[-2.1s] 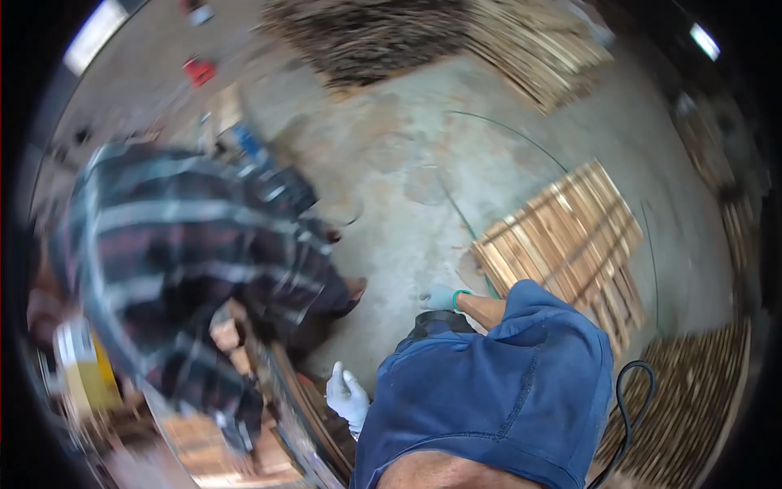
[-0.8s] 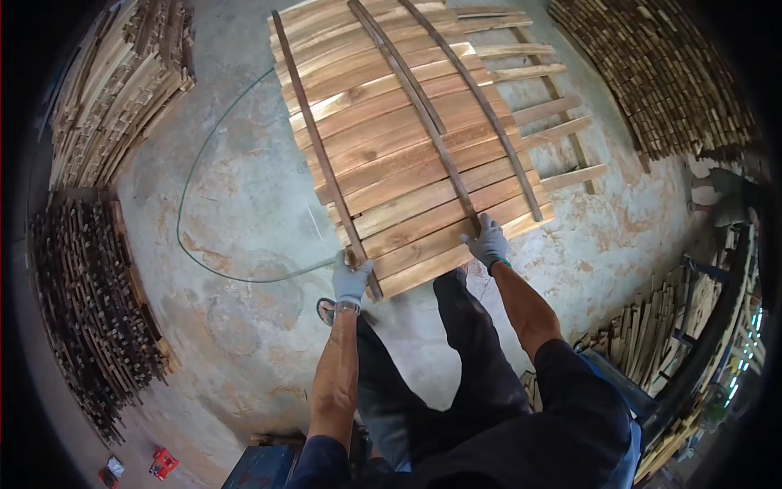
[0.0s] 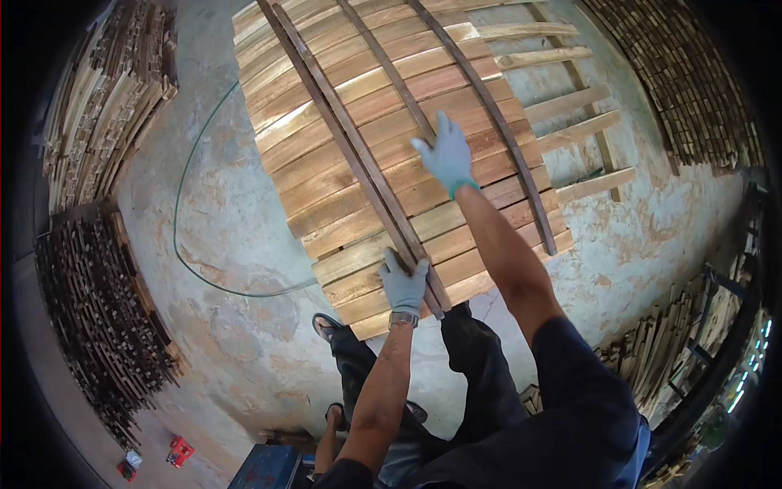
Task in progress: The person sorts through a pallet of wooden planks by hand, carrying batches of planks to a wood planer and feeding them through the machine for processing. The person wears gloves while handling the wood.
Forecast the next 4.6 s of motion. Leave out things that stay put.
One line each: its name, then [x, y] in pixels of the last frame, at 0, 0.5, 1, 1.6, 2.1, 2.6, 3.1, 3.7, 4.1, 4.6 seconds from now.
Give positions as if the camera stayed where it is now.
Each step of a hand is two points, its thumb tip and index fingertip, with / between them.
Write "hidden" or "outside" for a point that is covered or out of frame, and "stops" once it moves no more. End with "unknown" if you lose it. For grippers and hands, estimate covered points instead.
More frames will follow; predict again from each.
bundle of long dark wooden sticks: [364, 153] [373, 165] [384, 169] [406, 177] [361, 187] [35, 260] hidden [54, 376] [59, 366] [54, 365]
left hand: [425, 262]/[385, 250] [422, 266]/[386, 249] [420, 249]/[413, 240] [383, 230]/[427, 216] [425, 404]/[470, 370] unknown
right hand: [421, 136]/[441, 118] [512, 214]/[538, 194] [452, 283]/[473, 253] [475, 364]/[504, 296] [493, 459]/[517, 424] [219, 483]/[180, 436] [116, 383]/[106, 363] [113, 313]/[114, 293] [71, 327]/[68, 314] [52, 349]/[48, 343]

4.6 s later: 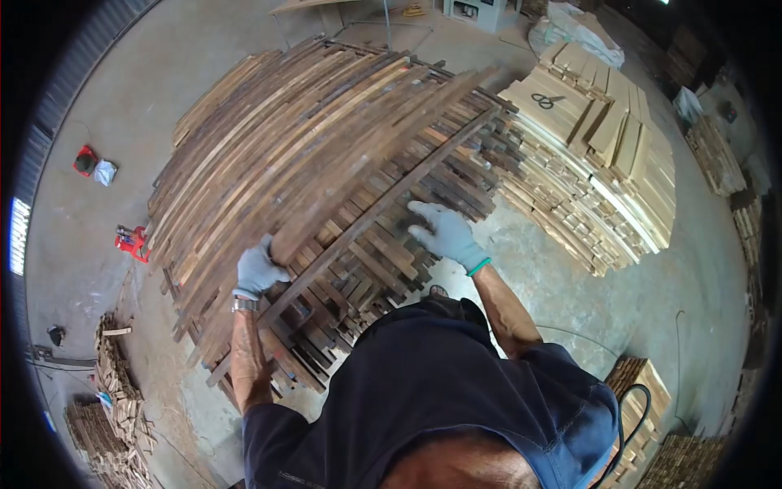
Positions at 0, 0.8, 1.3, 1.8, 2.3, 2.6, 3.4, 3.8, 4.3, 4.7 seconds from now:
bundle of long dark wooden sticks: [336, 193] [344, 171] [364, 175] [364, 175] hidden hidden hidden hidden hidden hidden
left hand: [287, 273]/[278, 241] [310, 261]/[297, 235] [309, 254]/[300, 232] [376, 242]/[364, 210] [572, 395]/[588, 378] [565, 357]/[562, 347] [658, 403]/[655, 397] [649, 404]/[646, 398] [658, 370]/[654, 364] [651, 363]/[645, 361]
right hand: [414, 229]/[413, 202] [374, 194]/[371, 163] [432, 249]/[436, 221] [507, 419]/[512, 418] [518, 458]/[515, 461] [548, 470]/[542, 472] [563, 488]/outside [569, 488]/outside [591, 447]/[584, 436] [605, 437]/[599, 438]

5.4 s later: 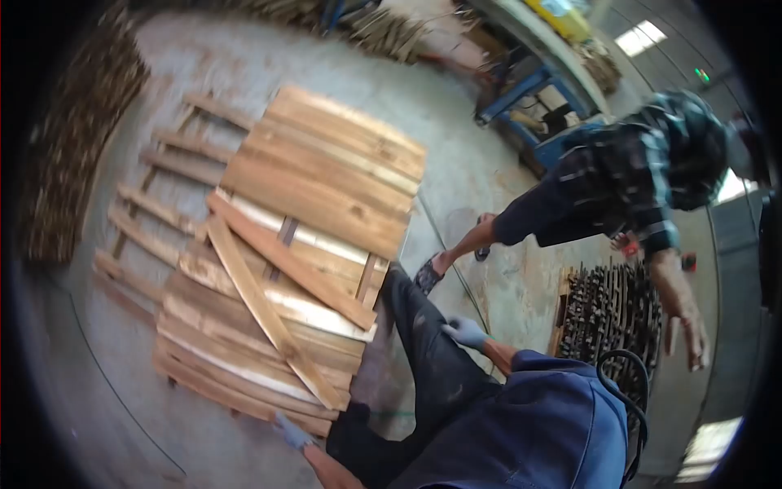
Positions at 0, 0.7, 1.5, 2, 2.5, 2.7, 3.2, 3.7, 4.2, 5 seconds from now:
batch of brown wooden planks: hidden outside outside outside outside outside outside outside [531, 13] [546, 23]
left hand: [277, 411]/[273, 414] [392, 399]/[380, 400] [424, 308]/[415, 311] [392, 342]/[384, 346] [388, 298]/[379, 304] [410, 178]/[404, 186] outside outside [536, 22]/[523, 12] [530, 9]/[528, 4]
right hand: [444, 327]/[449, 325] [491, 346]/[486, 350] [519, 280]/[516, 287] [510, 273]/[509, 275] [529, 204]/[526, 209] [534, 114]/[530, 118] outside outside [541, 28]/[545, 25] [553, 41]/[556, 37]

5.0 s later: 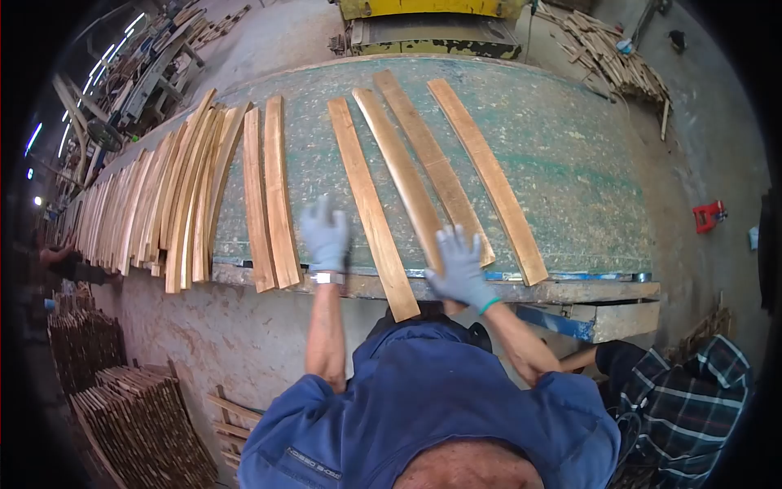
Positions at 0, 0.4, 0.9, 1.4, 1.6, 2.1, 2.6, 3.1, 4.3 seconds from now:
batch of brown wooden planks: [403, 183] [387, 181] [422, 167] [432, 157] [434, 137] [424, 60] [417, 33] [415, 36] [350, 22]
left hand: [338, 214]/[325, 195] [273, 204]/[250, 204] [384, 165]/[360, 150] [411, 285]/[411, 239] [412, 258]/[405, 213] [422, 137]/[411, 111] [414, 59]/[410, 42] [408, 50]/[404, 36] [174, 178]/[165, 189]
right hand: [433, 269]/[442, 232] [467, 198]/[484, 178] [466, 225]/[496, 204] [447, 261]/[474, 226] [449, 239]/[472, 200] [446, 141]/[459, 110] [434, 54]/[448, 42] [430, 45]/[441, 34] [376, 114]/[379, 95]

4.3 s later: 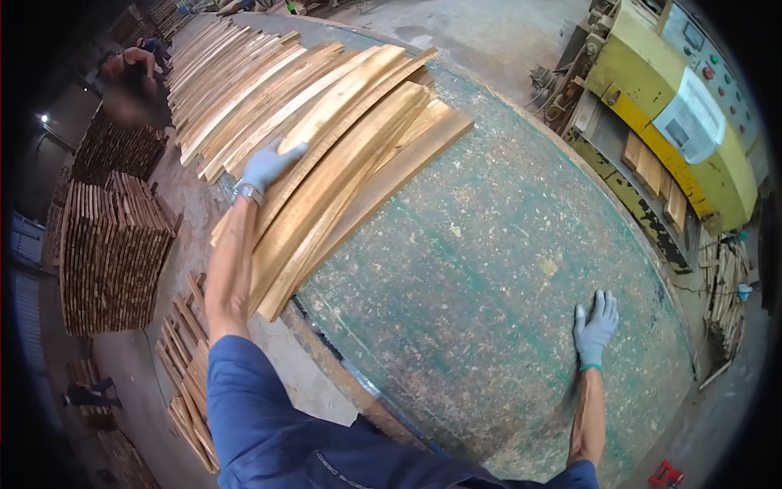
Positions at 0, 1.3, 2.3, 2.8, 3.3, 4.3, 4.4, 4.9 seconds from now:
batch of light wooden planks: [336, 171] [558, 365] [555, 392] [557, 401] [552, 400] [571, 394] [593, 375] [661, 219]
left hand: [304, 147]/[283, 139] [517, 376]/[534, 330] [536, 442]/[555, 410] [547, 481]/[572, 452] outside/[545, 465] [471, 449]/[499, 417] [496, 431]/[521, 396] [611, 270]/[619, 227]
right hand: [582, 308]/[602, 292] [547, 423]/[589, 412] [532, 438]/[572, 427] [557, 452]/[574, 446] [556, 454]/[587, 455] [477, 463]/[523, 457] [502, 444]/[548, 435] [626, 278]/[658, 261]

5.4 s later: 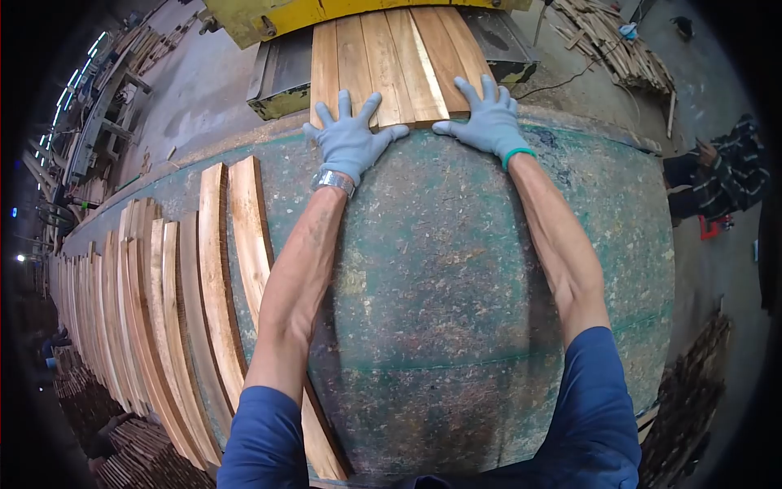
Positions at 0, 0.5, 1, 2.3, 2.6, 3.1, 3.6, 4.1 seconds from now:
batch of light wooden planks: [393, 67] [378, 52] [330, 49] [330, 49] [330, 49] hidden hidden hidden
pale knotty wooden plank: [259, 287] [259, 287] [259, 287] [440, 327] [510, 339] [467, 361] stops
pale wooden plank: [216, 287] [216, 287] [216, 287] [302, 328] [354, 362] [357, 379] [356, 388] [358, 356]
pair of reddish wooden planks: hidden hidden hidden [316, 405] [352, 423] [276, 407] [297, 385] [290, 377]
left hand: [406, 133]/[372, 97] [380, 98]/[368, 75] [327, 70]/[312, 50] [362, 414]/[283, 387] [391, 435]/[310, 399] [308, 408]/[254, 385] [316, 374]/[264, 357] [311, 368]/[262, 347]
right hand: [439, 128]/[462, 79] [422, 96]/[432, 66] [384, 95]/[392, 57] [436, 423]/[454, 402] [493, 419]/[523, 397] [518, 387]/[550, 358] [392, 470]/[409, 430] [384, 443]/[398, 423]

